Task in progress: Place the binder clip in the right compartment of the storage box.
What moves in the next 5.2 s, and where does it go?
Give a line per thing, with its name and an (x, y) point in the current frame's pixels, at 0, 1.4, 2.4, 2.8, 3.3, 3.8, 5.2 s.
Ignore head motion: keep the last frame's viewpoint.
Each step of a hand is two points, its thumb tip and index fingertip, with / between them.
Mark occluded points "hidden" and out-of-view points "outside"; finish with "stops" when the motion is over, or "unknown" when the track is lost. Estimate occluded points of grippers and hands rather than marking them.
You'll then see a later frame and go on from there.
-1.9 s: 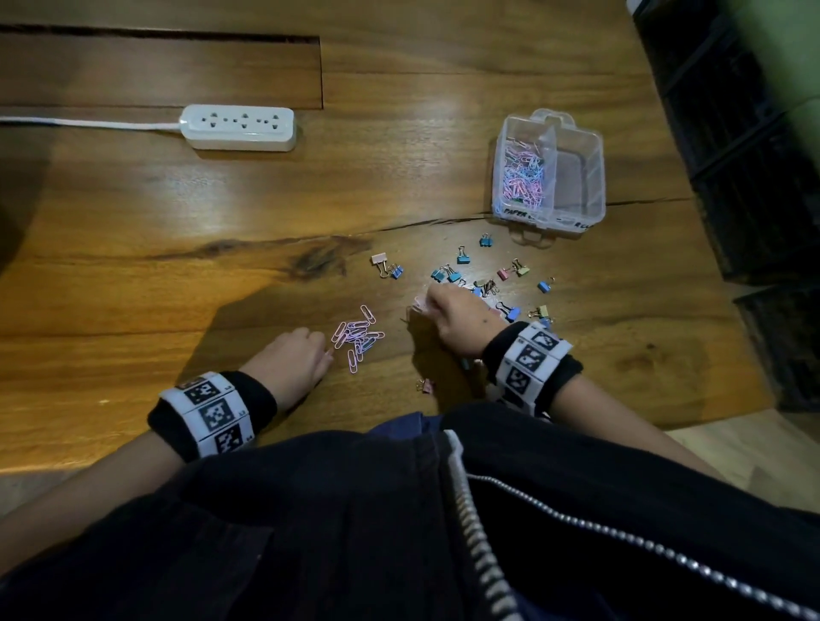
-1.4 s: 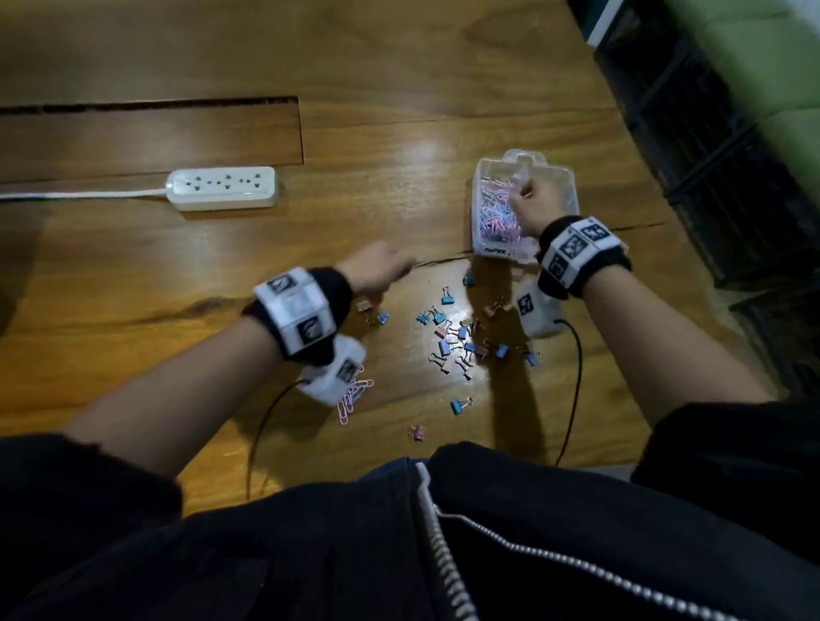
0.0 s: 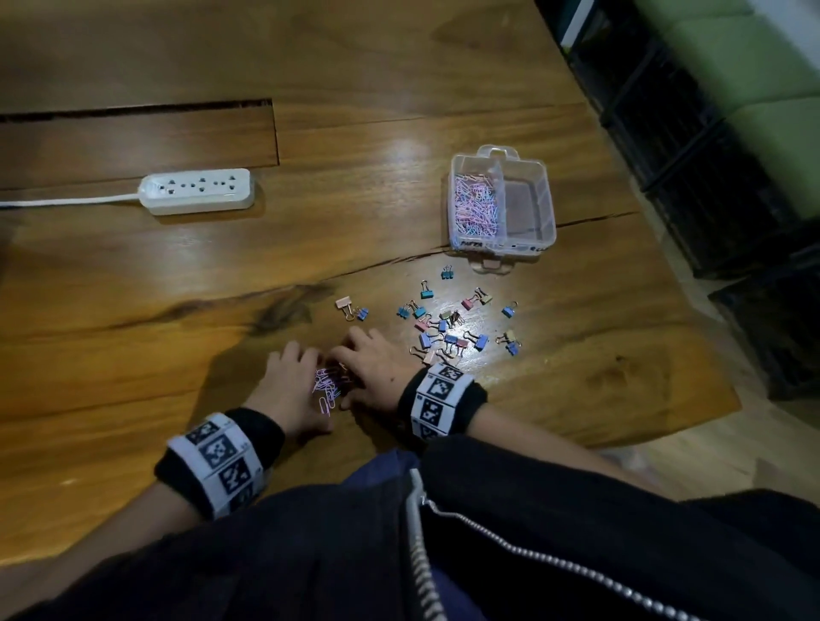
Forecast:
bunch of pastel paper clips: (328, 387) (330, 394) hidden hidden (384, 299) hidden (477, 190)
left hand: (334, 427)/(322, 353) (301, 350)/(315, 359) (333, 331)/(332, 350) (353, 375)/(340, 378) (397, 293)/(399, 286) (406, 324)/(400, 309) (485, 155)/(478, 174)
right hand: (343, 401)/(330, 352) (351, 389)/(347, 370) (395, 351)/(386, 362) (383, 380)/(387, 367) (476, 335)/(463, 343) (470, 356)/(450, 348) (494, 189)/(479, 184)

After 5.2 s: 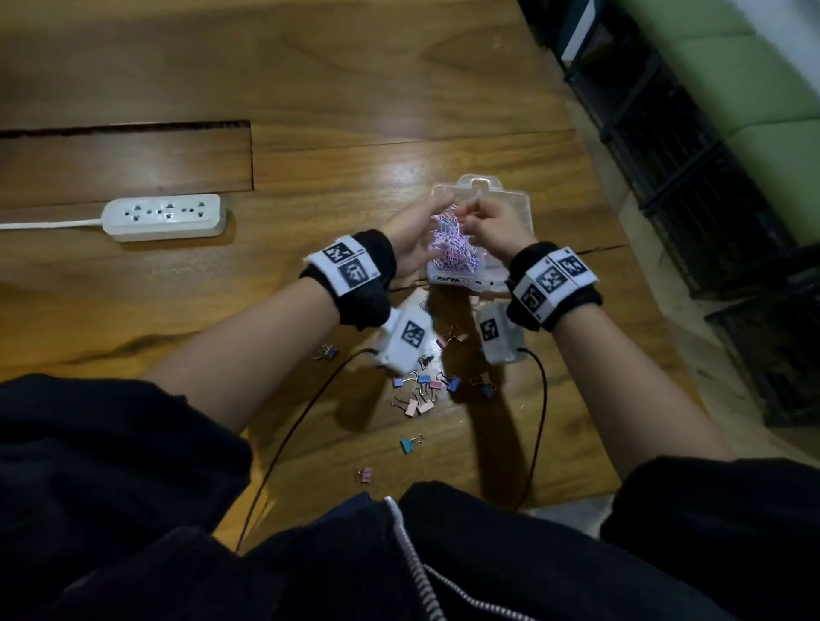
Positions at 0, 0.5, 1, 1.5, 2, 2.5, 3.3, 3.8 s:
clear plastic storage box: (482, 237) (482, 237) (482, 237) (482, 237) (482, 237) (482, 237) (435, 251) (437, 247)
small blue binder clip: (329, 352) (356, 374) (383, 396) hidden hidden hidden hidden hidden
blue binder clip: hidden (486, 351) (461, 358) (461, 358) (461, 358) (461, 358) (461, 358) hidden
blue binder clip: (487, 389) (487, 391) (487, 392) (486, 393) (486, 395) (517, 255) (447, 240) (447, 240)
left hand: (458, 194)/(454, 210) (327, 372)/(336, 332) (380, 468)/(391, 395) (402, 386)/(405, 363) (385, 394)/(385, 388) (399, 365)/(402, 354) (424, 295)/(440, 293) (405, 350)/(445, 301)
right hand: (471, 226)/(455, 221) (487, 376)/(490, 334) (425, 442)/(434, 378) (448, 404)/(446, 381) (479, 402)/(479, 387) (514, 261)/(519, 241) (491, 335)/(492, 306) (463, 351)/(452, 331)

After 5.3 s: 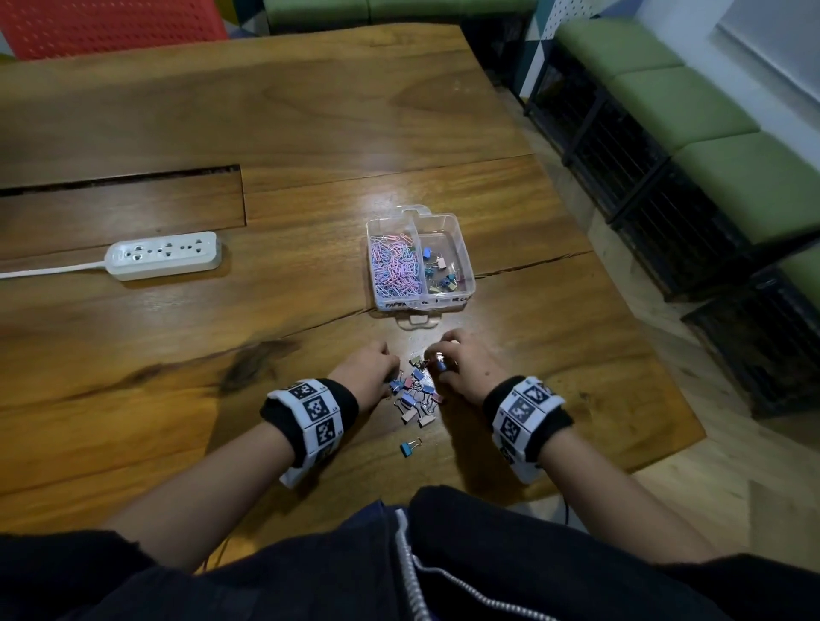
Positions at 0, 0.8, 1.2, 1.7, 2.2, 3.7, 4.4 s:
left hand: (392, 386)/(398, 368) (397, 390)/(398, 385) (395, 359)/(394, 354) (451, 262)/(452, 257) (386, 404)/(428, 362) (445, 263)/(449, 257) (419, 422)/(442, 398)
right hand: (440, 375)/(426, 350) (459, 378)/(454, 376) (449, 286)/(441, 273) (444, 370)/(437, 367) (461, 365)/(459, 357) (456, 383)/(450, 377) (462, 368)/(456, 361)

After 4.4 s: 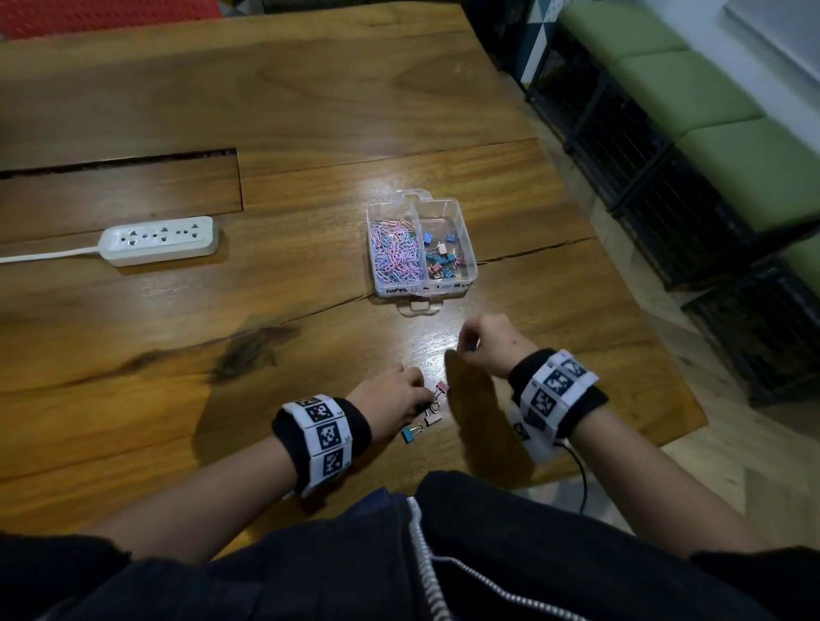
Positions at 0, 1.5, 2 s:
left hand: (420, 408)/(444, 384) (428, 356)/(430, 349) (437, 265)/(442, 235)
right hand: (464, 354)/(458, 348) (439, 408)/(440, 383) (469, 386)/(466, 384)

